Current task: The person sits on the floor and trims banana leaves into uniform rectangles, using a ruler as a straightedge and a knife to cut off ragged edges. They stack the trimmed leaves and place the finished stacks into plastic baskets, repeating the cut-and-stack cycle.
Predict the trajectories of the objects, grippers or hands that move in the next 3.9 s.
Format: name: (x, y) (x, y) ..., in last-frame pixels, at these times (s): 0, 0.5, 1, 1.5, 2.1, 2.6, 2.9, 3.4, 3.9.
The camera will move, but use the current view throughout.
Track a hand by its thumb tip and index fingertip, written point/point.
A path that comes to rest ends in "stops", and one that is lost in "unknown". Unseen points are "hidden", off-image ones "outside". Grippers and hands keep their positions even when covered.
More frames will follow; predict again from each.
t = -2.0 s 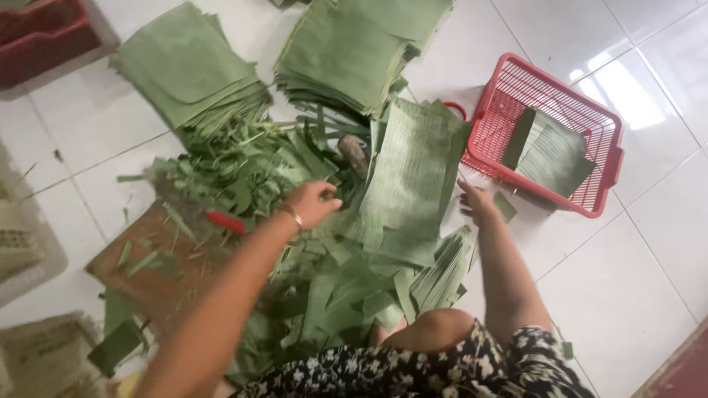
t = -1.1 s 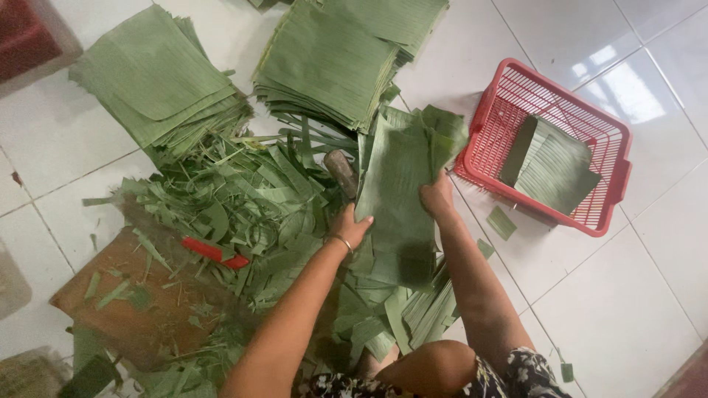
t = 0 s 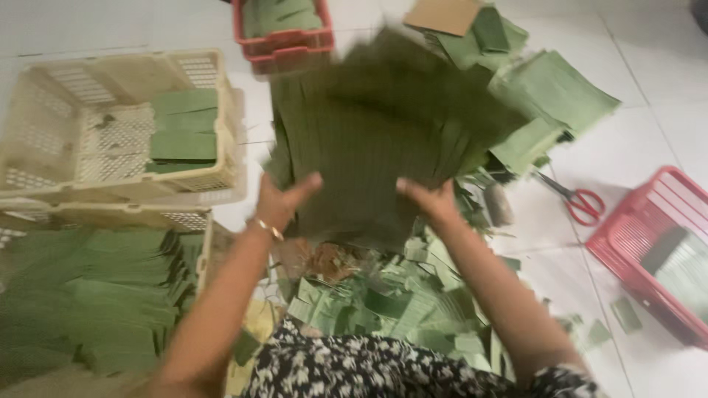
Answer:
pale stack of banana leaf sheets: (371, 138) (329, 216) (345, 188) (354, 214) (357, 223) (334, 228) (344, 213) (317, 197) (344, 214)
left hand: (317, 182)/(302, 156) (319, 243)/(308, 217) (316, 258)/(297, 196) (322, 251)/(306, 210) (340, 273)/(314, 217) (325, 263)/(312, 232) (313, 256)/(289, 235) (299, 249)/(285, 235) (313, 254)/(300, 238)
right hand: (401, 185)/(430, 163) (368, 236)/(371, 211) (367, 199)/(377, 190) (356, 230)/(371, 204) (349, 243)/(355, 221) (354, 249)/(369, 233) (356, 231)/(364, 217) (358, 240)/(365, 218) (355, 239)/(361, 223)

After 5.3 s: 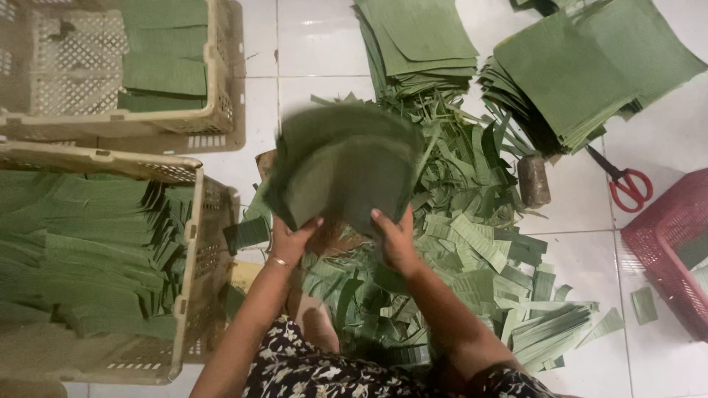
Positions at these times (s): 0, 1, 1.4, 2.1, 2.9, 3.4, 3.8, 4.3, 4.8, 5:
pale stack of banana leaf sheets: (346, 166) (578, 145) (569, 243) (550, 252) stops
green stack of banana leaf sheets: (559, 75) (559, 75) (559, 75) (599, 52) (604, 45) (537, 12) (313, 227) (322, 233) (322, 236) (306, 202)
metal ruler: (364, 178) (364, 178) (364, 178) (364, 178) (364, 178) (364, 178) (364, 178) (365, 170) (387, 184) (387, 184)
left hand: (320, 219)/(305, 204) (328, 222)/(323, 210) (313, 231)/(306, 218) (299, 254)/(291, 244) (303, 256)/(294, 244) (292, 194)/(327, 215) (241, 196)/(279, 204) (297, 228)/(289, 213) (293, 237)/(294, 215) (286, 228)/(281, 203)
right hand: (376, 216)/(391, 194) (556, 202)/(563, 205) (560, 271)/(581, 271) (516, 144)/(551, 96) (572, 103)/(583, 94) (517, 84)/(526, 66) (372, 219)/(340, 209) (403, 228)/(411, 221) (358, 205)/(375, 192) (357, 209)/(373, 167)

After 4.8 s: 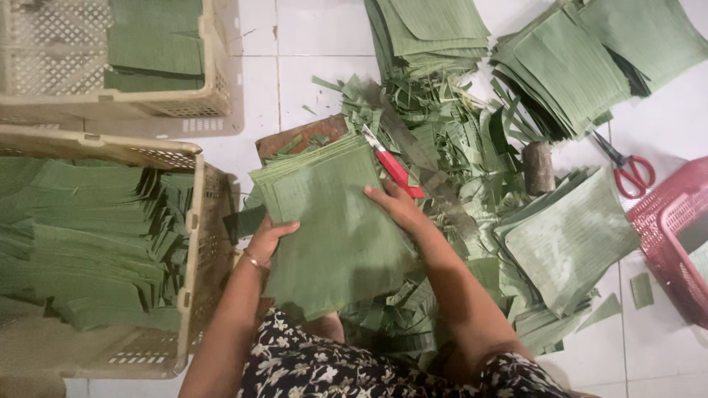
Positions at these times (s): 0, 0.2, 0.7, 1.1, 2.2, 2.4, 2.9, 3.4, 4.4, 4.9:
green stack of banana leaf sheets: (334, 224) (323, 189) (342, 180) (337, 181) (339, 190) (354, 201) (347, 178) (340, 205) (315, 212) (307, 193)
metal ruler: (423, 168) (423, 168) (423, 168) (423, 168) (423, 168) (423, 168) (423, 168) (423, 168) (423, 168) (417, 149)
left hand: (298, 224)/(298, 201) (293, 215)/(286, 189) (308, 209)/(299, 193) (311, 215)/(292, 191) (316, 216)/(305, 195) (318, 213)/(305, 193) (310, 219)/(295, 203) (318, 219)/(294, 200) (305, 169)/(297, 151) (332, 178)/(313, 143)
right hand: (365, 191)/(380, 178) (369, 196)/(382, 151) (364, 207)/(367, 184) (367, 210)/(375, 188) (369, 213)/(375, 191) (372, 217)/(378, 195) (370, 216)/(382, 196) (361, 220)/(366, 206) (343, 228)/(342, 234) (414, 204)/(422, 198)

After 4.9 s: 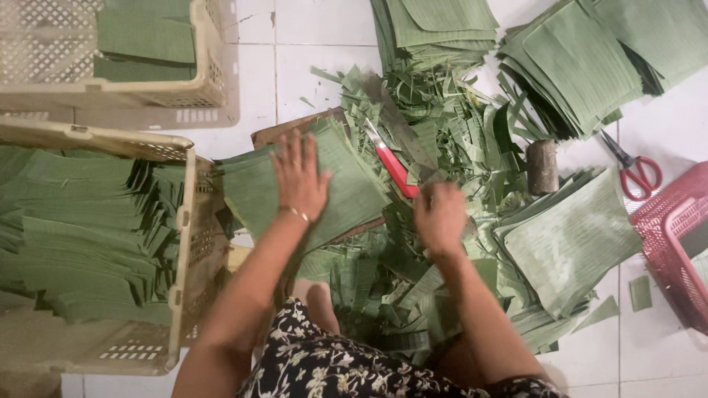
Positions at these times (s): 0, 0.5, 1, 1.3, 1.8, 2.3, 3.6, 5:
green stack of banana leaf sheets: (304, 186) (299, 188) (301, 191) (304, 189) (302, 185) (299, 189) (296, 186) (286, 191)
metal ruler: (418, 155) (411, 117) (325, 185) (319, 185) (328, 191) (349, 191) (351, 194) (345, 187)
red-handled knife: (392, 166) (392, 166) (392, 166) (392, 166) (392, 166) (385, 160) (384, 219) (350, 159)
left hand: (331, 171)/(311, 134) (343, 196)/(330, 160) (279, 217)/(232, 213) (266, 217)/(237, 210) (358, 215)/(339, 157) (358, 215)/(333, 157) (357, 215)/(330, 155) (350, 211)/(331, 155)
right hand: (414, 199)/(422, 193) (432, 194)/(434, 193) (368, 228)/(368, 228) (367, 227)/(368, 228) (375, 225)/(377, 224) (398, 179)/(408, 173) (377, 227)/(387, 221) (346, 164)/(355, 156)

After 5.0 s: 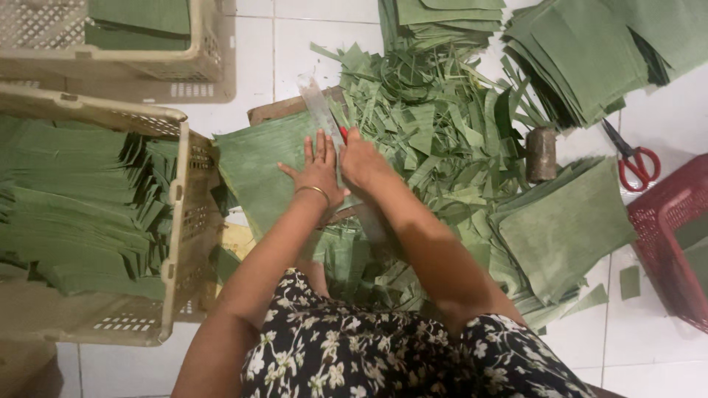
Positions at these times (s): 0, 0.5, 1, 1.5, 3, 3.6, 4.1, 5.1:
red-handled knife: (345, 135) (385, 225) (349, 133) (341, 130) (352, 153) (361, 145) (340, 130) (344, 134)
right hand: (343, 145)/(354, 138) (381, 236)/(390, 230) (347, 146)/(358, 139) (339, 144)/(352, 136) (354, 175)/(360, 167) (361, 165)/(373, 152) (337, 149)/(353, 137) (344, 149)/(355, 143)

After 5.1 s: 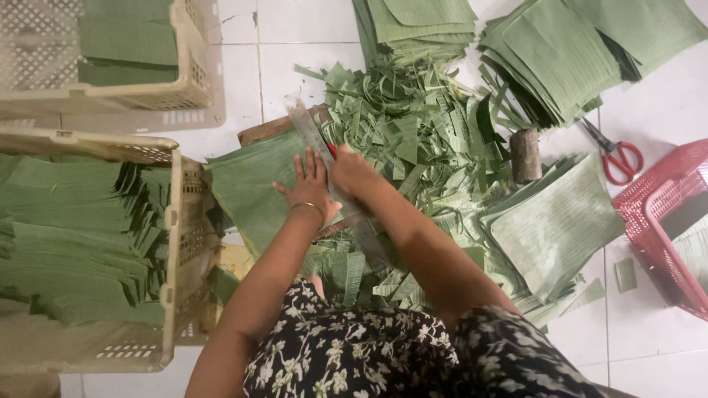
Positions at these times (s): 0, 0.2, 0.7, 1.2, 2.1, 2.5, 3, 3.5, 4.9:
green stack of banana leaf sheets: (277, 186) (275, 186) (274, 187) (272, 188) (270, 189) (270, 189) (273, 188) (285, 184) (314, 174)
metal ruler: (335, 185) (338, 185) (340, 182) (339, 184) (336, 180) (344, 185) (341, 182) (393, 146) (393, 146)
red-handled knife: (332, 149) (364, 199) (370, 174) (349, 182) (365, 206) (446, 154) (463, 159) stops
pile of banana leaf scraps: (418, 138) (418, 138) (418, 138) (418, 138) (418, 138) (431, 135) (443, 140) stops
left hand: (338, 206)/(318, 154) (339, 206)/(317, 153) (336, 206)/(314, 151) (336, 206)/(313, 151) (337, 205)/(314, 152) (335, 205)/(313, 152) (336, 206)/(312, 152) (342, 209)/(315, 150) (326, 204)/(314, 171)
right hand: (334, 164)/(344, 158) (369, 205)/(376, 197) (358, 189)/(367, 183) (349, 194)/(358, 189) (363, 214)/(374, 208) (437, 161)/(447, 158) (354, 224)/(360, 198) (352, 173)/(362, 159) (362, 156)/(374, 142)

